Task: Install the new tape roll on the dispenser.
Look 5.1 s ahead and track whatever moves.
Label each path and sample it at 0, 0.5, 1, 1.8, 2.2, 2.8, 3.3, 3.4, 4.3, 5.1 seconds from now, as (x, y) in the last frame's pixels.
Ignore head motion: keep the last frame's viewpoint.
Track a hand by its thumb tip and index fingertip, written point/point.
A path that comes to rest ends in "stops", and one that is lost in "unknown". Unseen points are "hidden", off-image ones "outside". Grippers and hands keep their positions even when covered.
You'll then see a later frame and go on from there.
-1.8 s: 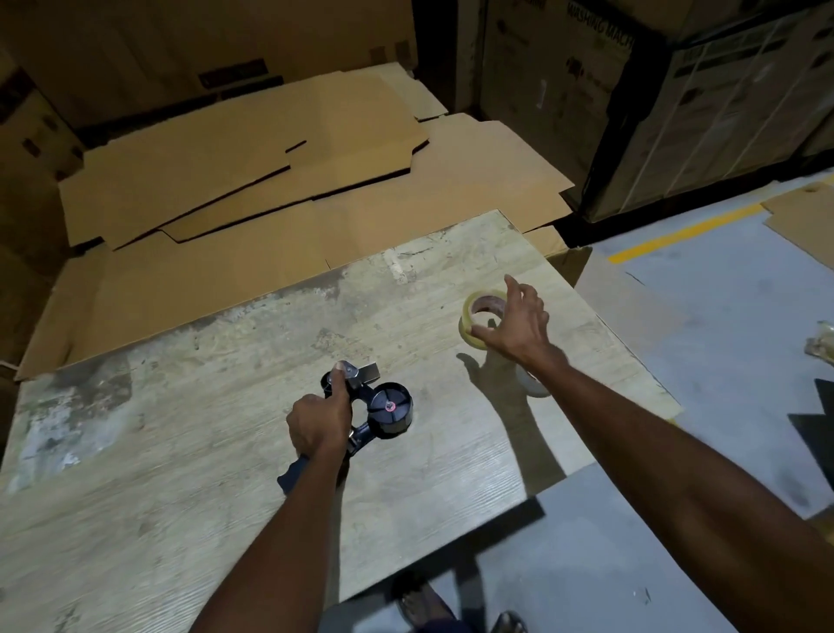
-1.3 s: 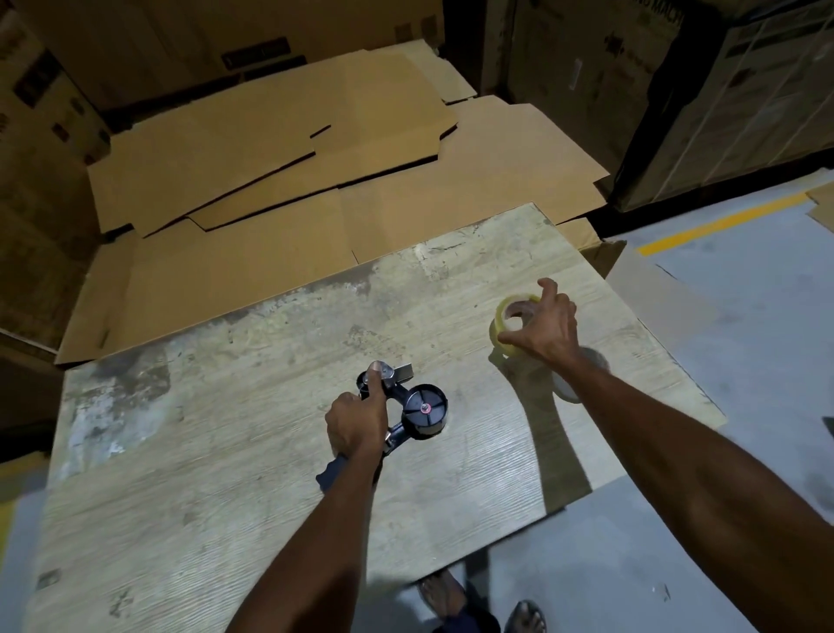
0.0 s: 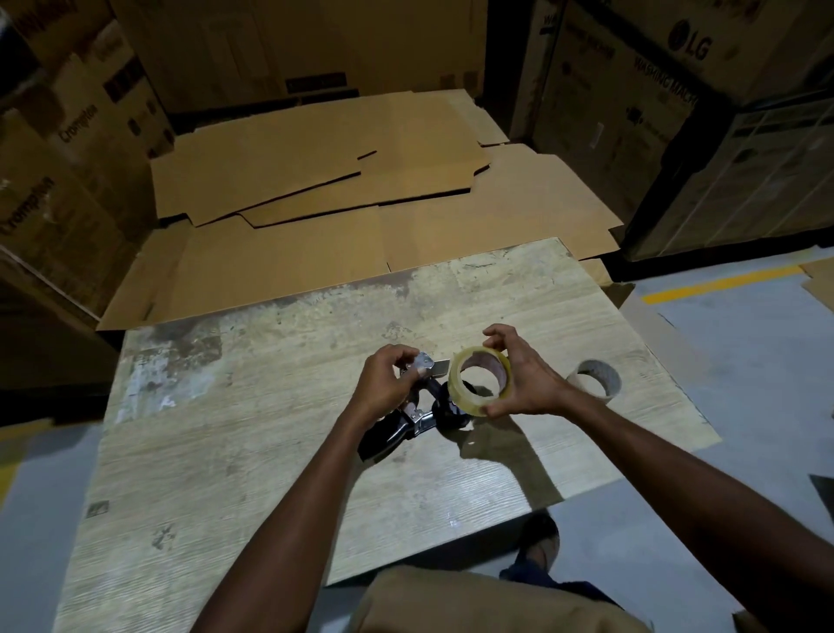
clear yellowish packing tape roll: (480, 380) (460, 387) (463, 389) (461, 389) (461, 390) (459, 389) (456, 391) (456, 391) (489, 360) (497, 343)
left hand: (422, 368)/(418, 357) (405, 394)/(403, 386) (406, 394)/(402, 385) (419, 381)/(429, 364) (428, 372)/(435, 370) (421, 369)/(427, 377) (420, 371)/(427, 376) (415, 371)/(426, 370) (414, 359)/(415, 348) (440, 356)/(441, 349)
right hand: (482, 413)/(484, 331) (471, 415)/(463, 346) (474, 417)/(465, 350) (468, 420)/(462, 351) (468, 421)/(462, 350) (466, 423)/(459, 344) (460, 428)/(456, 347) (454, 423)/(457, 346) (507, 330)/(488, 354) (516, 327)/(493, 344)

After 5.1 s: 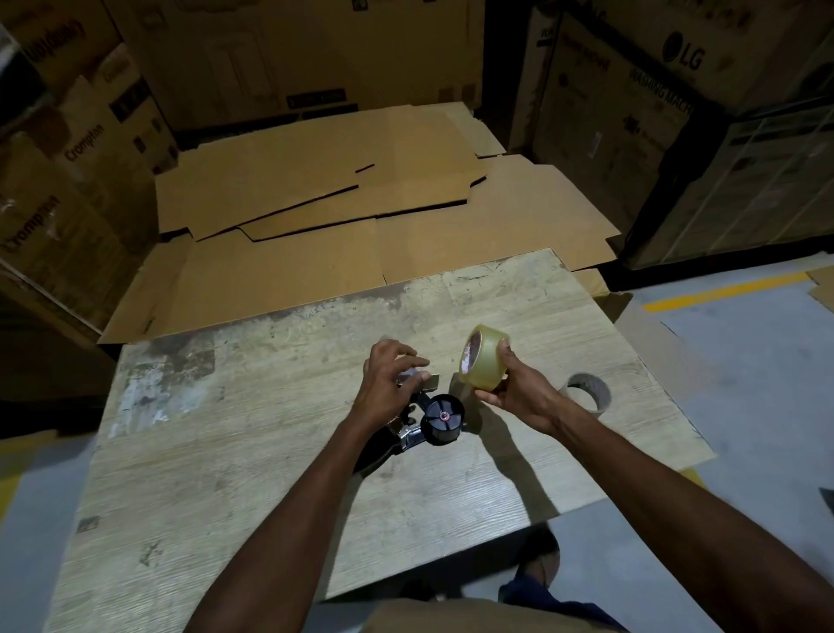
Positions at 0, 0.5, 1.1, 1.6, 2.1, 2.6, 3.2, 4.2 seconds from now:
clear yellowish packing tape roll: (483, 358) (473, 356) (465, 366) (453, 358) (442, 361) (450, 371) (449, 403) (444, 406)
left hand: (425, 371)/(427, 364) (445, 349)/(444, 350) (441, 351)/(437, 338) (428, 345)/(426, 337) (419, 347)/(414, 349) (420, 347)/(415, 345) (382, 399)/(381, 397) (387, 408)/(392, 409)
right hand: (500, 342)/(480, 358) (488, 342)/(469, 363) (491, 340)/(462, 363) (489, 344)/(477, 349) (470, 371)/(468, 349) (464, 357)/(477, 371) (466, 394)/(476, 410) (439, 432)/(443, 365)

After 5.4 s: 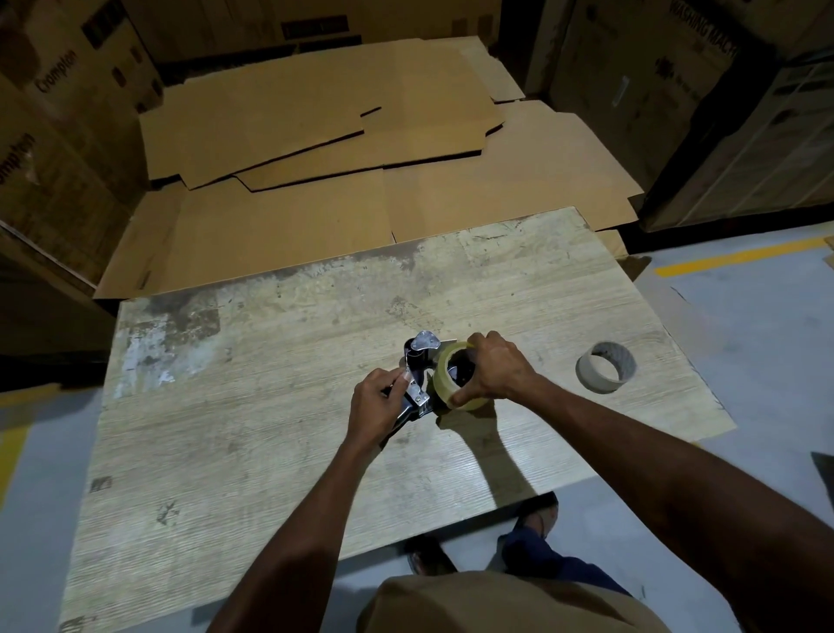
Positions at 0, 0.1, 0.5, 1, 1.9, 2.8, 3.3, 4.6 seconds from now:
clear yellowish packing tape roll: (459, 375) (458, 375) (457, 373) (454, 378) (464, 380) (463, 382) (463, 386) (482, 391)
black handheld tape dispenser: (417, 392) (417, 392) (416, 389) (416, 388) (425, 384) (426, 382) (425, 391) (437, 413)
left hand: (405, 375)/(409, 372) (405, 374)/(410, 372) (405, 374)/(411, 376) (405, 373)/(410, 372) (444, 368)/(417, 381) (442, 370)/(419, 382) (439, 382)/(428, 372) (401, 433)/(400, 450)
right hand: (446, 402)/(472, 347) (446, 403)/(470, 347) (442, 398)/(472, 347) (444, 408)/(468, 351) (487, 364)/(510, 385) (485, 369)/(507, 384) (487, 372)/(506, 388) (451, 401)/(440, 441)

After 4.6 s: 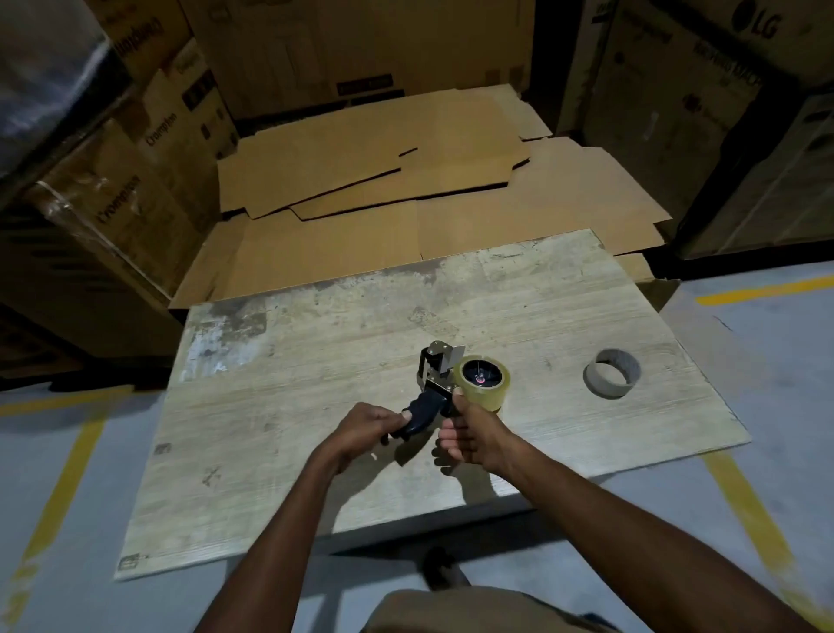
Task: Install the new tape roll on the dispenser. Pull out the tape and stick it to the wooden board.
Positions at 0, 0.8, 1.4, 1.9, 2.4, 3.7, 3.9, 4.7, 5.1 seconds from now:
clear yellowish packing tape roll: (482, 381) (495, 393) (503, 385) (508, 367) (515, 348) (547, 337) (544, 332) (544, 325) (552, 324)
black handheld tape dispenser: (437, 392) (475, 432) (483, 417) (503, 392) (499, 381) (519, 377) (519, 376) (530, 378) (534, 376)
left hand: (408, 413)/(407, 430) (410, 450)/(396, 428) (421, 424)/(414, 394) (450, 350)/(460, 329) (451, 355)/(487, 339) (472, 335)/(471, 328) (498, 336)/(492, 336) (524, 353)/(500, 349) (506, 346)/(503, 353)
right hand: (454, 390)/(444, 425) (488, 423)/(469, 451) (500, 401)/(482, 435) (521, 376)/(499, 415) (524, 359)/(483, 402) (543, 359)/(523, 412) (543, 363)/(524, 420) (544, 365)/(536, 416) (550, 361)/(538, 416)

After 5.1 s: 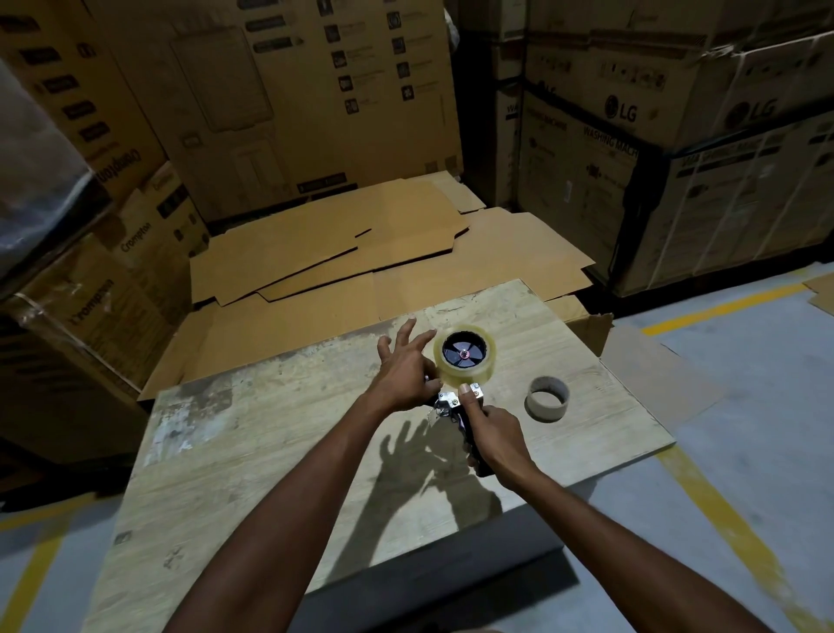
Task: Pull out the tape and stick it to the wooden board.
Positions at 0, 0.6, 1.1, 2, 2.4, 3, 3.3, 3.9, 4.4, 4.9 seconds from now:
clear yellowish packing tape roll: (464, 354) (472, 353) (465, 356) (503, 358) (499, 375) (494, 394) (484, 410) (488, 433) (485, 422) (478, 416)
black handheld tape dispenser: (456, 401) (467, 399) (465, 400) (499, 393) (502, 403) (496, 425) (495, 435) (503, 448) (501, 438) (492, 434)
left hand: (435, 381)/(435, 388) (449, 377)/(446, 383) (443, 380)/(440, 389) (442, 388)/(438, 394) (447, 392)/(441, 395) (422, 387)/(418, 393) (431, 388)/(425, 395) (437, 396)/(439, 399) (436, 378)/(441, 382) (429, 379)/(438, 379)
right hand: (464, 384)/(466, 437) (477, 381)/(479, 433) (476, 375)/(473, 425) (520, 369)/(510, 417) (521, 380)/(513, 430) (515, 400)/(509, 450) (515, 409)/(515, 460) (512, 425)/(518, 474) (506, 420)/(515, 463) (495, 409)/(508, 458)

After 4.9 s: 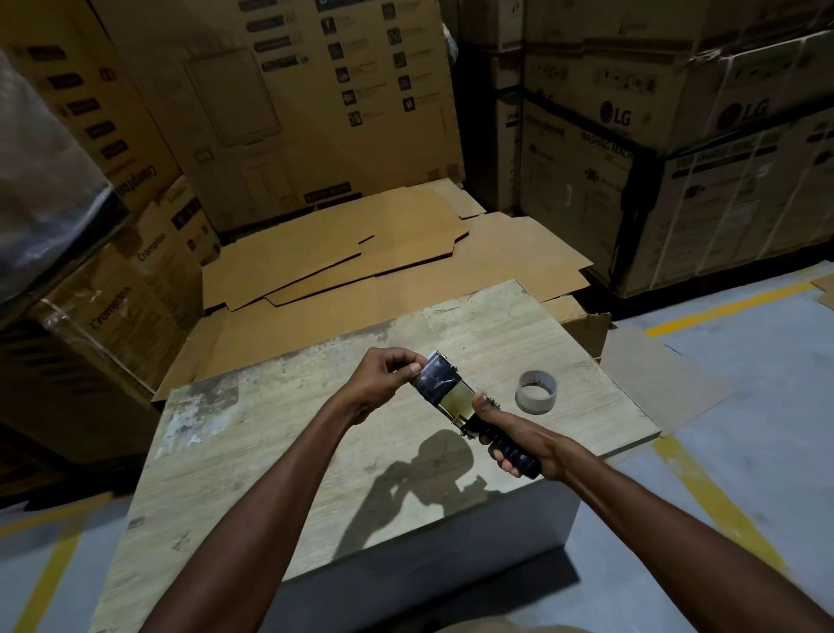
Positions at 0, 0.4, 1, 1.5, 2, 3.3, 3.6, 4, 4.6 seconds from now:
clear yellowish packing tape roll: (457, 399) (451, 399) (441, 386) (446, 387) (450, 388) (413, 358) (438, 334) (431, 300) (406, 332)
black handheld tape dispenser: (470, 416) (465, 418) (456, 398) (449, 413) (441, 430) (426, 407) (448, 386) (448, 371) (427, 405)
left hand: (414, 367)/(423, 367) (412, 365)/(422, 365) (391, 365)/(401, 364) (372, 397)/(382, 394) (368, 422)/(377, 415) (349, 399)/(347, 403) (355, 421)/(350, 421) (347, 386)/(370, 436) (361, 403)/(363, 406)
right hand: (472, 393)/(487, 439) (463, 388)/(472, 443) (462, 388)/(446, 408) unknown

